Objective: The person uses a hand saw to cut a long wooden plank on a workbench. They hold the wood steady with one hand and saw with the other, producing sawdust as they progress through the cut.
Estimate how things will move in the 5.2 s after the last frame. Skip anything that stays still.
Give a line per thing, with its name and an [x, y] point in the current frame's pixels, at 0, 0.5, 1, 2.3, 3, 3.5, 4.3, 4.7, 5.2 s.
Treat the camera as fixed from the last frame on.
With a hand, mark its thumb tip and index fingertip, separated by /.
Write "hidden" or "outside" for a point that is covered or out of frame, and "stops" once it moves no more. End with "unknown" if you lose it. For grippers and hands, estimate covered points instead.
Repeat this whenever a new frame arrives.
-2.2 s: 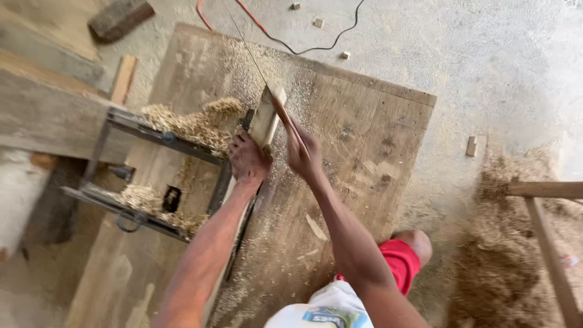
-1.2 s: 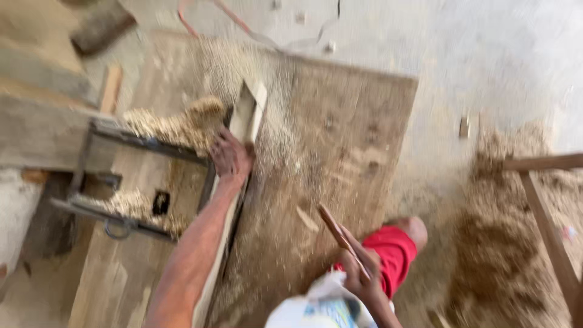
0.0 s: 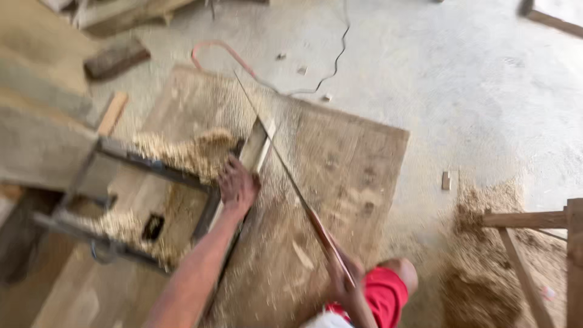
hand saw with wooden handle: [295, 187] [254, 117] [262, 129] [334, 187] [410, 231] [287, 234] outside outside outside
long pale wooden plank: [221, 219] [227, 241] [225, 239] [218, 216] [200, 257] [200, 257] [204, 248] [204, 247] [206, 257]
left hand: [256, 169]/[228, 148] [250, 173]/[226, 156] [253, 176]/[224, 159] [242, 168]/[210, 147] [314, 221]/[299, 201] [268, 251]/[272, 252] outside outside outside
right hand: [329, 251]/[324, 230] [270, 161]/[271, 149] [287, 184]/[287, 170] [397, 266]/[379, 272] [472, 299]/[457, 309] [411, 263]/[382, 248] [351, 288]/[328, 276] [335, 287]/[316, 274] outside

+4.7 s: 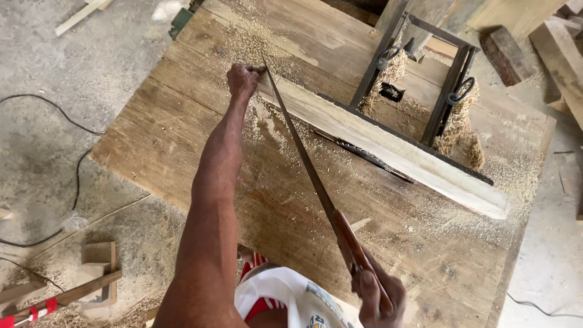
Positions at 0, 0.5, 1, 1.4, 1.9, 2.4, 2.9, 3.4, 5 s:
hand saw with wooden handle: [321, 190] [288, 121] [303, 176] [275, 88] [294, 80] [328, 186] [307, 132] [288, 78] [308, 139]
long pale wooden plank: [375, 142] [375, 145] [375, 144] [380, 148] [403, 156] stops
left hand: [256, 65]/[255, 66] [267, 73]/[262, 79] [263, 77]/[261, 88] [263, 78]/[264, 83] [286, 89]/[286, 88] [277, 85]/[283, 88] stops
right hand: [371, 271]/[363, 250] [320, 195]/[317, 179] [329, 234]/[328, 211] [289, 139]/[291, 124] [317, 140]/[318, 125] [360, 261]/[355, 236] [328, 203]/[326, 185] [308, 143]/[308, 131] [334, 217]/[332, 197]

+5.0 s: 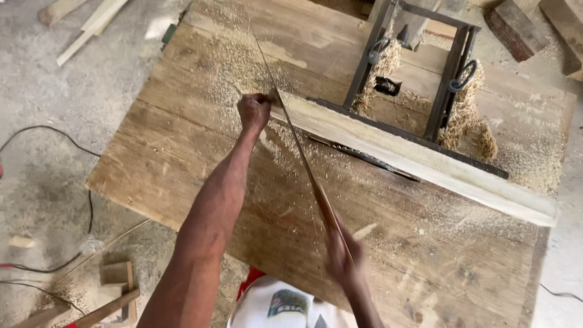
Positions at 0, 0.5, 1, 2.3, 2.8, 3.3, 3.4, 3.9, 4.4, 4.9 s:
hand saw with wooden handle: [299, 148] [314, 191] [297, 146] [299, 150] [273, 82] [271, 77] [272, 77] [274, 88] [286, 119] [319, 209]
right hand: [334, 228]/[330, 207] [345, 266]/[345, 240] [321, 210]/[319, 188] [326, 229]/[326, 206] [294, 144]/[290, 132] [292, 128]/[292, 116] [288, 126]/[287, 114] [296, 146]/[297, 130] [314, 193]/[313, 176] [341, 268]/[340, 244]

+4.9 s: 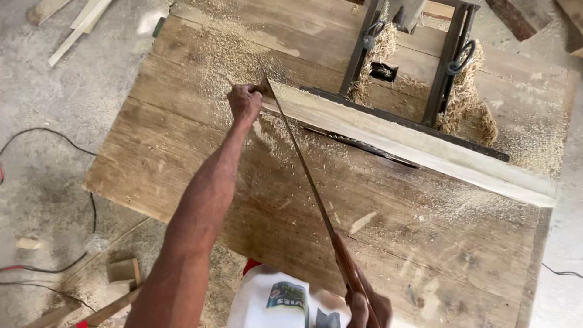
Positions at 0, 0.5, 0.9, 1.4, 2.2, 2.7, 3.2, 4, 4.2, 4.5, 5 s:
hand saw with wooden handle: [318, 200] [302, 167] [259, 59] [284, 105] [291, 128] [261, 61] [275, 93] [258, 52] [306, 165] [274, 83] [312, 174]
long pale wooden plank: [403, 143] [402, 140] [407, 145] [404, 145] [395, 133] [398, 141] [407, 142] [412, 147] [406, 141] stops
left hand: [256, 87]/[259, 83] [259, 81]/[263, 84] [261, 77]/[266, 84] [271, 80]/[273, 93] [266, 78]/[267, 93] [270, 73]/[265, 94] [264, 84]/[263, 91] [270, 85]/[264, 103] [266, 86]/[266, 101] [264, 80]/[265, 92] [260, 90]/[261, 91]
right hand: [341, 258]/[340, 234] [327, 224]/[322, 203] [286, 118]/[287, 107] [319, 184]/[314, 180] [306, 177]/[309, 153] [286, 115]/[286, 103] [304, 164]/[305, 141] [281, 115]/[279, 91] [329, 226]/[326, 205] [303, 158]/[305, 134] [333, 223]/[336, 200]

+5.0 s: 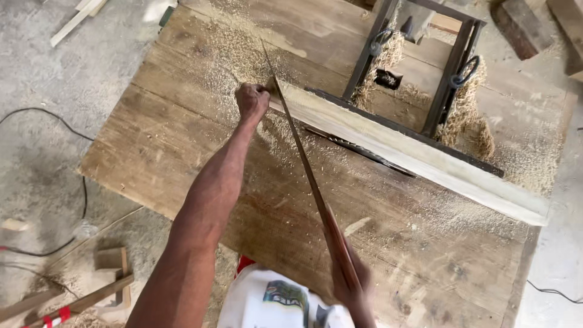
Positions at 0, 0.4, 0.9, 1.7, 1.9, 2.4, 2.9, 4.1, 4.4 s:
hand saw with wooden handle: [310, 175] [294, 133] [271, 75] [310, 187] [293, 138] [305, 195] [309, 179] [286, 108] [301, 147]
long pale wooden plank: [403, 152] [405, 149] [400, 152] [380, 141] [377, 144] [372, 139] [392, 145] [400, 150] [404, 149]
left hand: [264, 88]/[265, 89] [270, 73]/[267, 89] [270, 79]/[268, 98] [255, 94]/[252, 93] [264, 85]/[256, 103] [263, 77]/[262, 93] [267, 83]/[266, 91] [268, 93]/[269, 97] [271, 83]/[269, 86]
right hand: [327, 225]/[332, 203] [318, 210]/[322, 187] [293, 142]/[296, 120] [332, 271]/[327, 242] [305, 205]/[307, 157] [325, 267]/[325, 240] [317, 245]/[324, 219] [310, 182]/[310, 169] [323, 220]/[320, 209]

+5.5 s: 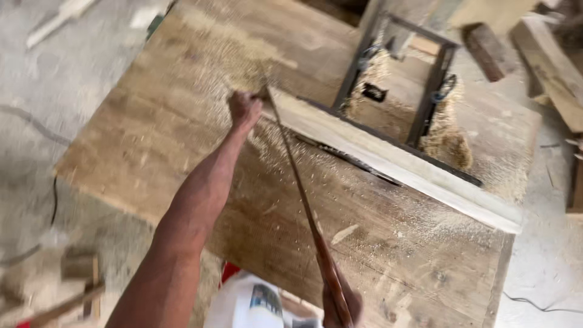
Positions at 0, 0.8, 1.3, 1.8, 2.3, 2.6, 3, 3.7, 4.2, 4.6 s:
hand saw with wooden handle: [304, 200] [286, 142] [300, 195] [286, 144] [261, 65] [303, 195] [266, 80] [275, 112] [262, 75] [292, 157]
left hand: [257, 94]/[259, 96] [258, 91]/[260, 96] [255, 93]/[256, 100] [257, 91]/[257, 97] [264, 88]/[258, 100] [256, 94]/[256, 93] [263, 88]/[266, 99] [259, 89]/[258, 100] [264, 102]/[264, 112] [259, 92]/[255, 90]
right hand: [324, 267]/[319, 257] [301, 206]/[300, 189] [314, 245]/[315, 229] [301, 193]/[304, 171] [277, 124]/[277, 105] [321, 251]/[325, 232] [282, 141]/[280, 128] [296, 188]/[294, 187] [280, 132]/[285, 110] [312, 216]/[314, 197]

